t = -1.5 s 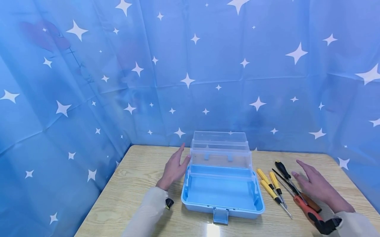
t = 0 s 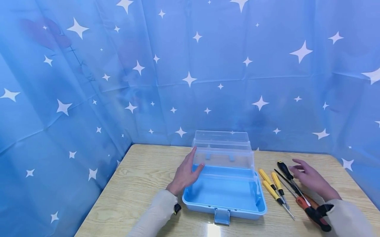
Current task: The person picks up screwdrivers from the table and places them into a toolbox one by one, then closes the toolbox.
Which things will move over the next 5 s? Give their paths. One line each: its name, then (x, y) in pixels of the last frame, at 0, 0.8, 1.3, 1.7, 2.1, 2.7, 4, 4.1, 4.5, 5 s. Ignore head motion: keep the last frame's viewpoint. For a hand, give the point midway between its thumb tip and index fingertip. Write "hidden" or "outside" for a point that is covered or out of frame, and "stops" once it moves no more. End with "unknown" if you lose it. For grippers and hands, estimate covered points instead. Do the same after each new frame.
black-handled screwdriver with yellow cap: (288, 174) (287, 174) (287, 174) (287, 174) (288, 174) (288, 172) (287, 162) (286, 160) (284, 155) (279, 147)
right hand: (297, 164) (291, 163) (291, 165) (290, 165) (289, 166) (289, 166) (289, 156) (288, 155) (286, 148) (281, 141)

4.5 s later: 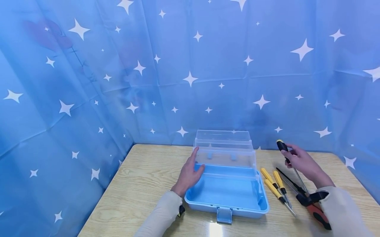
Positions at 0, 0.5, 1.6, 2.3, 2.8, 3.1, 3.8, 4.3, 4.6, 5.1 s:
black-handled screwdriver with yellow cap: (286, 153) (281, 146) (259, 140) (241, 142) (230, 149) (226, 152) (220, 164) (217, 174) (216, 180) (215, 190)
right hand: (288, 147) (282, 140) (259, 136) (241, 139) (230, 147) (226, 151) (218, 163) (215, 172) (215, 179) (214, 190)

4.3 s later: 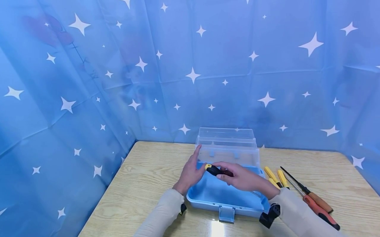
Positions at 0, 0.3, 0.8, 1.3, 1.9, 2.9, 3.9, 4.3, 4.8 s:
black-handled screwdriver with yellow cap: (220, 173) (218, 180) (218, 189) (217, 191) (219, 192) (220, 194) (221, 197) stops
right hand: (218, 172) (217, 179) (217, 189) (216, 191) (217, 190) (218, 193) (219, 196) stops

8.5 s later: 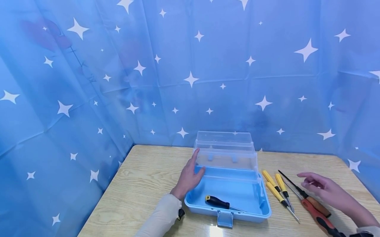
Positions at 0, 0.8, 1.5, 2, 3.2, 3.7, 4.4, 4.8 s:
wooden-handled screwdriver with black shaft: (303, 194) (303, 194) (304, 185) (305, 185) (301, 189) (303, 192) (300, 192) (305, 190)
right hand: (305, 180) (309, 187) (308, 190) (308, 191) (307, 190) (307, 190) (310, 188) (315, 185)

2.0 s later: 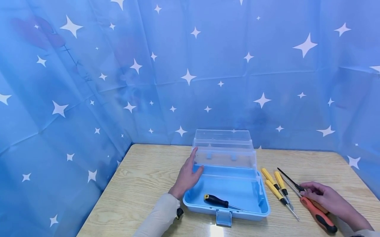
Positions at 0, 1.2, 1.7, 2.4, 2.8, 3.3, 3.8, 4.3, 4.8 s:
wooden-handled screwdriver with black shaft: (302, 190) (297, 194) (299, 197) (296, 197) (302, 195) (307, 192) (308, 191) (303, 191) (289, 203)
right hand: (308, 188) (306, 188) (306, 188) (310, 185) (315, 182) (320, 177) (321, 174) (318, 172) (312, 172)

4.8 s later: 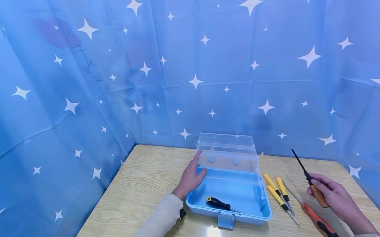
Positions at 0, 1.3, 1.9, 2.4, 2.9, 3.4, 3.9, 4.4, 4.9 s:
wooden-handled screwdriver with black shaft: (309, 178) (296, 174) (287, 172) (280, 172) (273, 172) (265, 173) (256, 175) (248, 181) (241, 187)
right hand: (314, 178) (300, 171) (292, 170) (285, 170) (278, 172) (269, 173) (260, 176) (252, 181) (246, 187)

